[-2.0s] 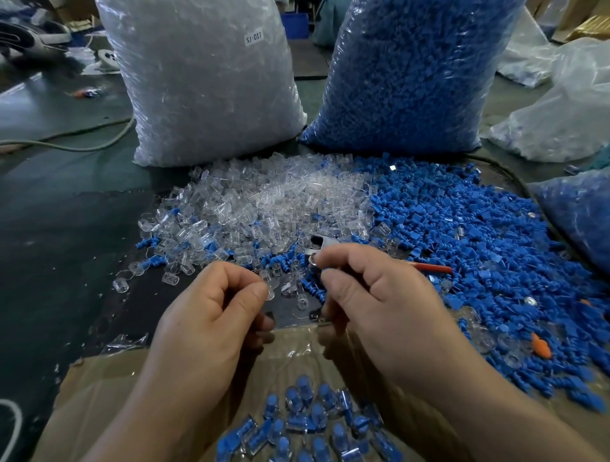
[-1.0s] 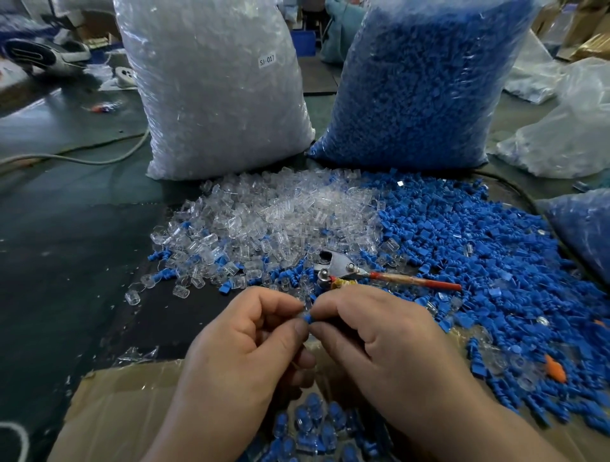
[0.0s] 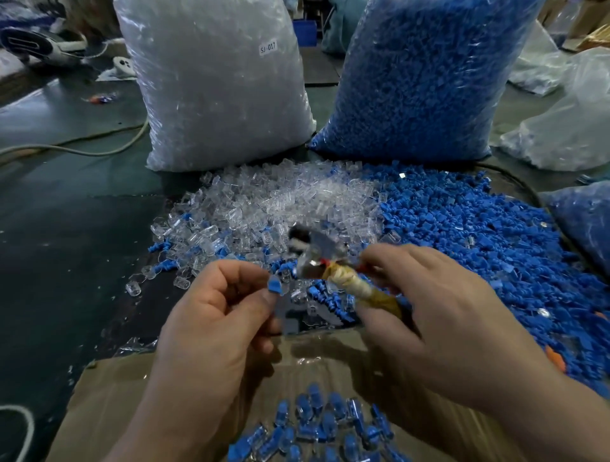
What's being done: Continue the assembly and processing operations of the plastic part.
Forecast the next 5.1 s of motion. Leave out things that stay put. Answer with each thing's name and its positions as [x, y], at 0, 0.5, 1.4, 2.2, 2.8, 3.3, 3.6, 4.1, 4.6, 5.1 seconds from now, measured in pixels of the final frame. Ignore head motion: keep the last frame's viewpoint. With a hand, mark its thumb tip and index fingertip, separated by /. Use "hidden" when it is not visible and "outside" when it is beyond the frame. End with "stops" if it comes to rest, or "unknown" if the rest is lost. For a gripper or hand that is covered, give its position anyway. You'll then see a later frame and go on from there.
pliers with red and yellow handles: [355, 278] [344, 306] [362, 282] [368, 268] stops
small blue and clear plastic part: [274, 285] [276, 283] [297, 306] [320, 316] [323, 385] [314, 376] stops
small clear plastic shell: hidden hidden hidden hidden hidden hidden hidden [300, 297] [301, 301] [307, 310]
small blue plastic part: hidden hidden hidden hidden hidden hidden hidden [347, 291] [313, 298] [311, 309]
left hand: [266, 299]/[271, 283] [265, 301]/[270, 286] [292, 309]/[296, 292] [322, 304]/[319, 308] [326, 386]/[331, 372] [304, 328]/[317, 305] [300, 317]/[306, 313] [284, 305]/[301, 290] [296, 325]/[304, 298] [305, 324]/[314, 303]
right hand: [356, 305]/[351, 268] [352, 336]/[331, 277] [347, 303]/[359, 254] [318, 314]/[332, 344] [329, 316]/[353, 295] [316, 308]/[331, 304] [326, 305]/[346, 303] [348, 264]/[328, 289] [319, 301]/[310, 294] [321, 314]/[304, 305]

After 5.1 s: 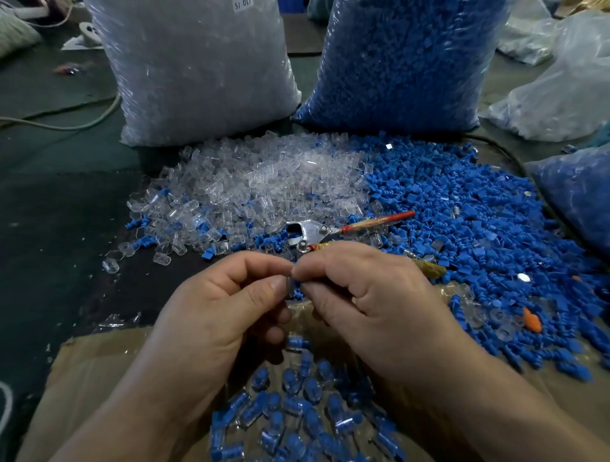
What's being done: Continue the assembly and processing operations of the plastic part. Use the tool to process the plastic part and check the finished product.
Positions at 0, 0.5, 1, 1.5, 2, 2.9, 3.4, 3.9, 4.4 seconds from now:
pliers with red and yellow handles: [349, 237] [349, 237] [345, 247] [346, 250] [330, 239] [318, 270] [348, 246] [360, 234] [360, 234]
small blue plastic part: [294, 279] [294, 295] [280, 281] [277, 277] [252, 254] [247, 253] [282, 278] [293, 271] [288, 291]
left hand: [286, 294]/[296, 275] [290, 293]/[293, 279] [272, 289]/[277, 280] [270, 284]/[273, 278] [246, 269]/[250, 256] [237, 266]/[239, 255] [272, 275]/[277, 264] [269, 277]/[288, 269] [289, 305]/[294, 282]
right hand: [303, 285]/[286, 276] [299, 293]/[283, 285] [339, 274]/[347, 222] [338, 276]/[347, 219] [330, 264]/[332, 224] [322, 298]/[316, 261] [334, 267]/[349, 223] [304, 277]/[307, 286] [315, 285]/[330, 309]

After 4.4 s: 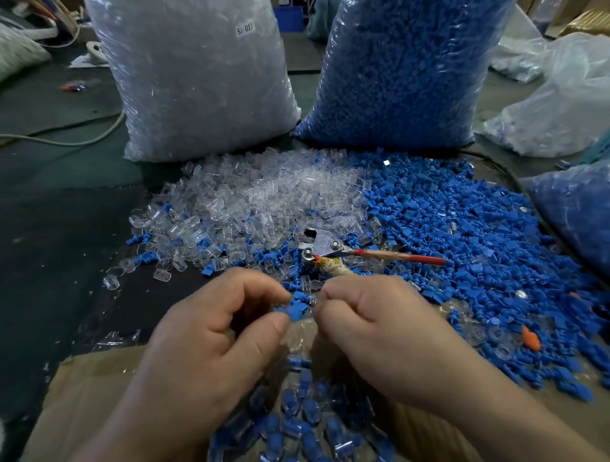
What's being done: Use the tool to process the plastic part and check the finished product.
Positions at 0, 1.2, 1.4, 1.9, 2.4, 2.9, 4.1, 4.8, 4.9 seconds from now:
pliers with red and yellow handles: [358, 261] [358, 261] [358, 261] [358, 261] [358, 261] [358, 261] [320, 280] [326, 284] [327, 283]
small clear plastic shell: hidden hidden [272, 289] [290, 297] [292, 297] hidden hidden hidden hidden
small blue plastic part: hidden hidden [315, 274] [300, 282] [302, 287] [294, 291] [255, 273] [251, 267] [253, 267]
left hand: [290, 324]/[294, 301] [280, 310]/[285, 301] [278, 302]/[282, 272] [300, 311]/[297, 283] [308, 303]/[299, 276] [299, 320]/[294, 285] [249, 282]/[249, 270] [245, 280]/[246, 265] [244, 279]/[247, 266]
right hand: [315, 303]/[331, 327] [304, 286]/[315, 288] [308, 282]/[313, 281] [297, 291]/[293, 291] [303, 295]/[296, 287] [304, 298]/[289, 294] [333, 309]/[323, 253] [337, 314]/[323, 263] [337, 312]/[325, 269]

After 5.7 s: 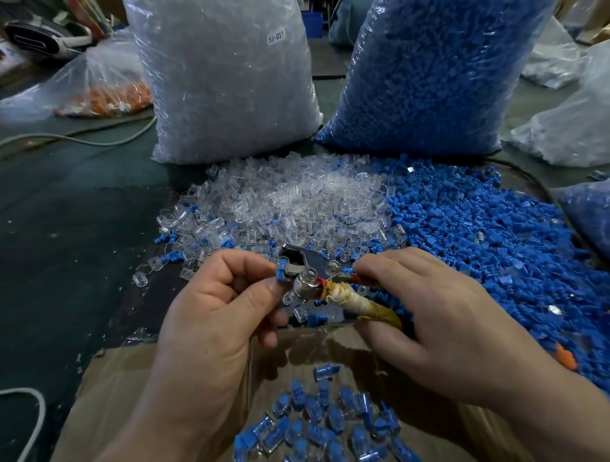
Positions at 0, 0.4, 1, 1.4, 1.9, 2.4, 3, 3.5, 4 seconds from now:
pliers with red and yellow handles: [353, 292] [347, 292] [367, 272] [380, 266] stops
small blue plastic part: [282, 271] [277, 275] [300, 297] [322, 300] [326, 305] [325, 356] [308, 377] hidden hidden
bunch of assembled blue and clear parts: [324, 426] [324, 426] [324, 426] [324, 426] [324, 426] [324, 426] outside [324, 454] [333, 447]
left hand: [277, 293]/[281, 277] [275, 290]/[277, 274] [296, 304]/[297, 289] [317, 301]/[319, 296] [326, 318]/[319, 318] [328, 362]/[320, 349] outside/[300, 369] outside/[324, 329] outside/[323, 367]
right hand: [359, 323]/[347, 268] [354, 323]/[337, 283] [360, 296]/[373, 250] [327, 299]/[338, 309] [322, 310]/[344, 340] [339, 304]/[336, 320] outside/[331, 372] outside/[304, 351] outside/[312, 361]

